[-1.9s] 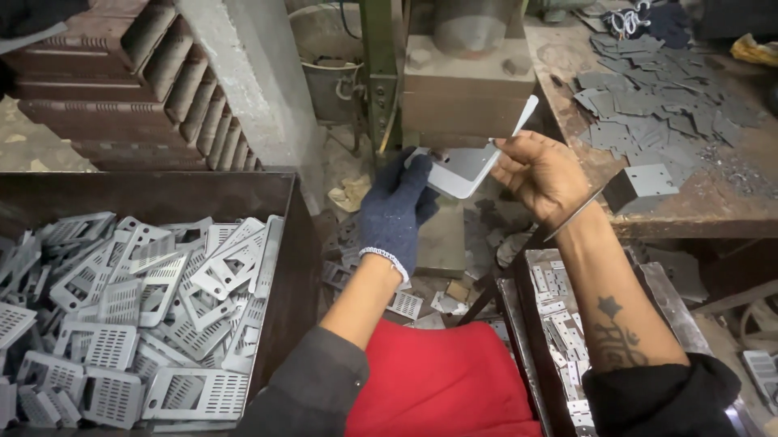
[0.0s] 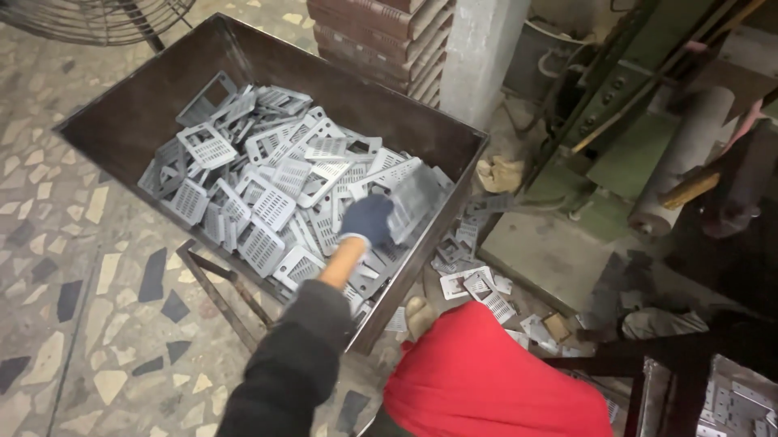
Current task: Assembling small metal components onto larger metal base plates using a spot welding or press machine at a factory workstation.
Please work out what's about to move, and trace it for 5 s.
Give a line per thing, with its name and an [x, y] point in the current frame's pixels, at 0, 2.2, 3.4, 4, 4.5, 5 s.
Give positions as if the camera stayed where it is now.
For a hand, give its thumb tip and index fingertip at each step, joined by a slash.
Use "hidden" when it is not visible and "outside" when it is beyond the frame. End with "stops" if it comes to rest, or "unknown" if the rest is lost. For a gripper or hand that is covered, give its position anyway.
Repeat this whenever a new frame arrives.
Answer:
slotted metal base plate: hidden [370, 187] [612, 289] [574, 260] [574, 245] [576, 229]
left hand: [389, 206]/[390, 203] [359, 187]/[369, 209] [590, 286]/[600, 290] [563, 284]/[575, 273] [562, 274]/[575, 251] [563, 257]/[577, 234]

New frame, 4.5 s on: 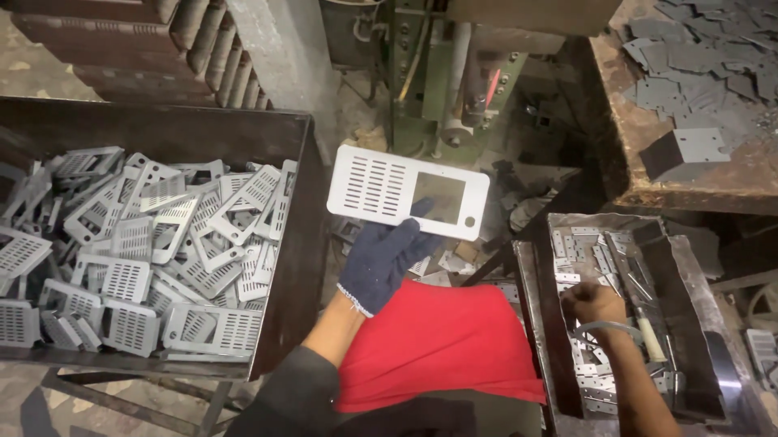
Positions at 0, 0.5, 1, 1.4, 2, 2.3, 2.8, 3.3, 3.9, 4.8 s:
slotted metal base plate: [408, 192] [402, 177] [410, 181] [408, 190] [405, 195] [409, 195] [409, 197] [409, 199] [412, 199] [408, 190]
small metal hinge: hidden hidden [550, 257] [492, 231] [458, 212] [457, 207] [457, 202] [457, 196] [468, 187] [463, 190]
left hand: [409, 224]/[414, 196] [403, 208]/[407, 181] [411, 209]/[416, 186] [411, 215]/[418, 195] [415, 223]/[426, 199] [414, 223]/[422, 200] [414, 225]/[421, 205] [414, 224]/[421, 202] [415, 229]/[419, 206] [412, 219]/[417, 194]
right hand: [565, 298]/[569, 298] [567, 309]/[565, 304] [571, 232]/[569, 233] [493, 204]/[499, 205] [457, 208]/[456, 188] [458, 200]/[453, 174] [466, 199]/[452, 177] [468, 193]/[462, 179] [474, 186]/[469, 167] [467, 182]/[461, 165]

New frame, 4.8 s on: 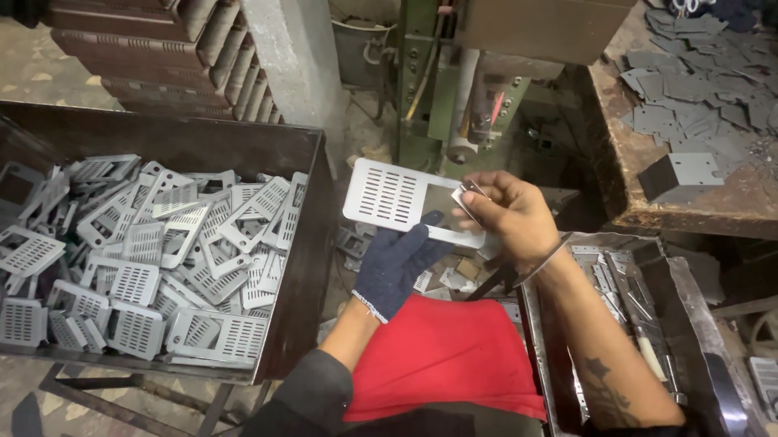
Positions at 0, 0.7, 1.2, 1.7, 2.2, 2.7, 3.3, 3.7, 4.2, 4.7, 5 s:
slotted metal base plate: [416, 202] [422, 198] [428, 194] [423, 182] [428, 180] [415, 184] [439, 166] [444, 159] [442, 156] [446, 140] [455, 94]
small metal hinge: [468, 203] [451, 221] [448, 226] [445, 202] [455, 204] [452, 200] [471, 183] [475, 178] [475, 176] [479, 157] [486, 109]
left hand: [419, 228]/[424, 205] [423, 229]/[432, 217] [428, 229]/[438, 222] [418, 209]/[420, 199] [427, 205]/[426, 193] [432, 201]/[432, 192] [430, 190]/[432, 175] [428, 185]/[433, 177] [426, 184]/[432, 175] [428, 164]/[435, 162] [437, 109]/[436, 106]
right hand: [471, 195]/[466, 179] [449, 224]/[448, 210] [451, 230]/[452, 219] [485, 210]/[474, 207] [492, 213]/[479, 205] [483, 210]/[466, 202] [513, 194]/[496, 186] [519, 192]/[499, 184] [521, 191]/[507, 186] [526, 172]/[515, 170] [536, 114]/[529, 117]

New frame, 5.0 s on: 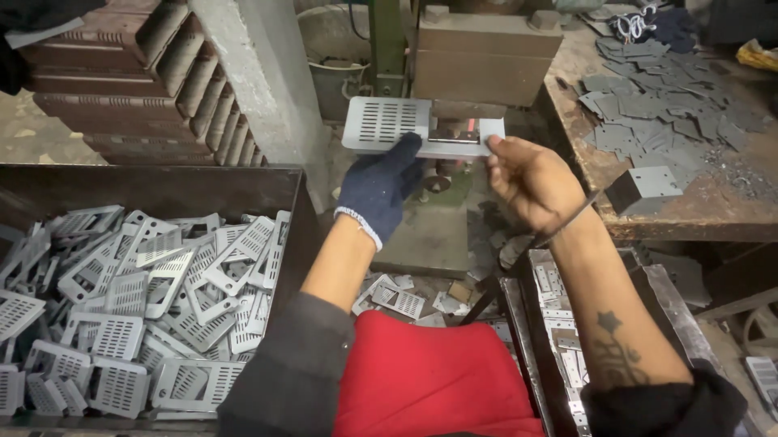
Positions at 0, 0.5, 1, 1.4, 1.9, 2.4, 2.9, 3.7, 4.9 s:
slotted metal base plate: [424, 129] [420, 134] [432, 133] [436, 137] [431, 132] [425, 134] [428, 131] [411, 133] [375, 377]
left hand: [408, 143]/[408, 140] [413, 145]/[416, 146] [382, 149]/[390, 142] [392, 146]/[394, 137] [382, 145]/[386, 140] [371, 146]/[380, 141] [379, 145]/[381, 138] [360, 142]/[364, 141] [348, 399]/[357, 366]
right hand: [500, 143]/[494, 146] [501, 143]/[498, 149] [514, 147]/[510, 152] [520, 148]/[517, 151] [514, 153]/[513, 156] [510, 153]/[506, 155] [509, 156]/[505, 157] [495, 151]/[491, 155] [642, 200]/[660, 185]

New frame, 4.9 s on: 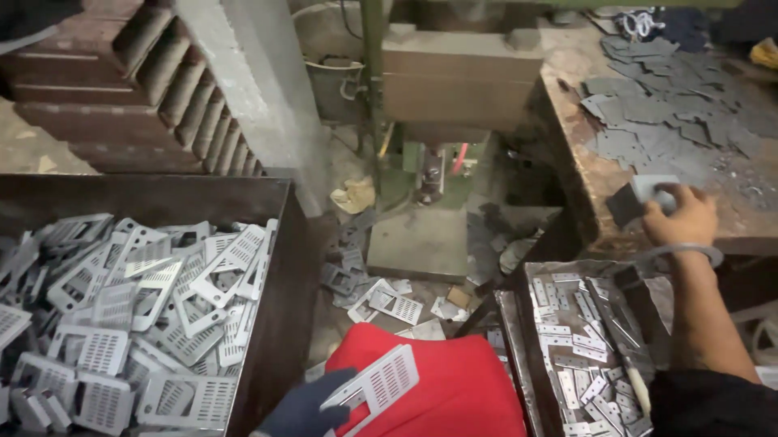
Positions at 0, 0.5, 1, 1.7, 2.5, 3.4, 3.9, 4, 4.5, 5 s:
slotted metal base plate: [371, 388] [352, 367] [442, 285] [465, 270] [462, 244] [468, 235] [470, 232] [469, 232] [473, 228] [476, 222]
small metal hinge: hidden hidden hidden [430, 307] [444, 263] [439, 248] [439, 245] [439, 245] [441, 240] [444, 234]
small gray metal cover plate: [656, 188] [659, 192] [627, 173] [573, 231] [478, 263] [458, 266] [458, 264] [458, 264] [462, 260] [466, 254]
left hand: [343, 411]/[353, 377] [318, 426]/[328, 400] [377, 322]/[389, 293] [391, 306]/[408, 287] [428, 285]/[440, 269] [430, 271]/[442, 258] [432, 268]/[441, 255] [431, 268]/[441, 255] [432, 262]/[443, 252] [435, 261]/[445, 248]
right hand: [649, 204]/[668, 188] [635, 205]/[674, 195] [609, 189]/[655, 172] [564, 253]/[598, 225] [477, 288]/[506, 231] [498, 249]/[493, 232] [500, 246]/[497, 230] [500, 246]/[496, 229] [505, 241]/[502, 227] [509, 233]/[507, 219]

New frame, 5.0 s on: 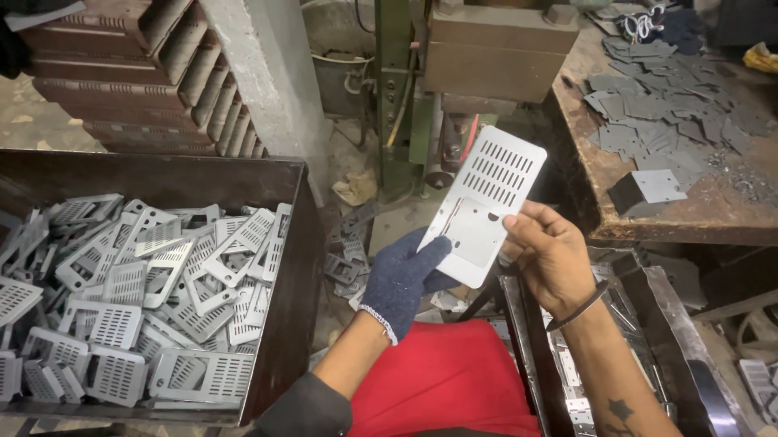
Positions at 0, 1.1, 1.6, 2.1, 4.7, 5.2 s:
slotted metal base plate: [483, 206] [462, 168] [463, 169] [469, 160] hidden hidden
small gray metal cover plate: [477, 231] [472, 165] [472, 165] [478, 156] hidden hidden
slotted metal base plate: hidden hidden hidden hidden [237, 268] [128, 213]
left hand: [443, 242]/[452, 231] [445, 174]/[452, 171] [442, 201]/[438, 169] [450, 182]/[444, 156] [251, 289]/[249, 285] [135, 249]/[138, 231]
right hand: [514, 218]/[512, 205] [502, 144]/[496, 138] [502, 144]/[504, 140] [515, 142]/[515, 132] unknown

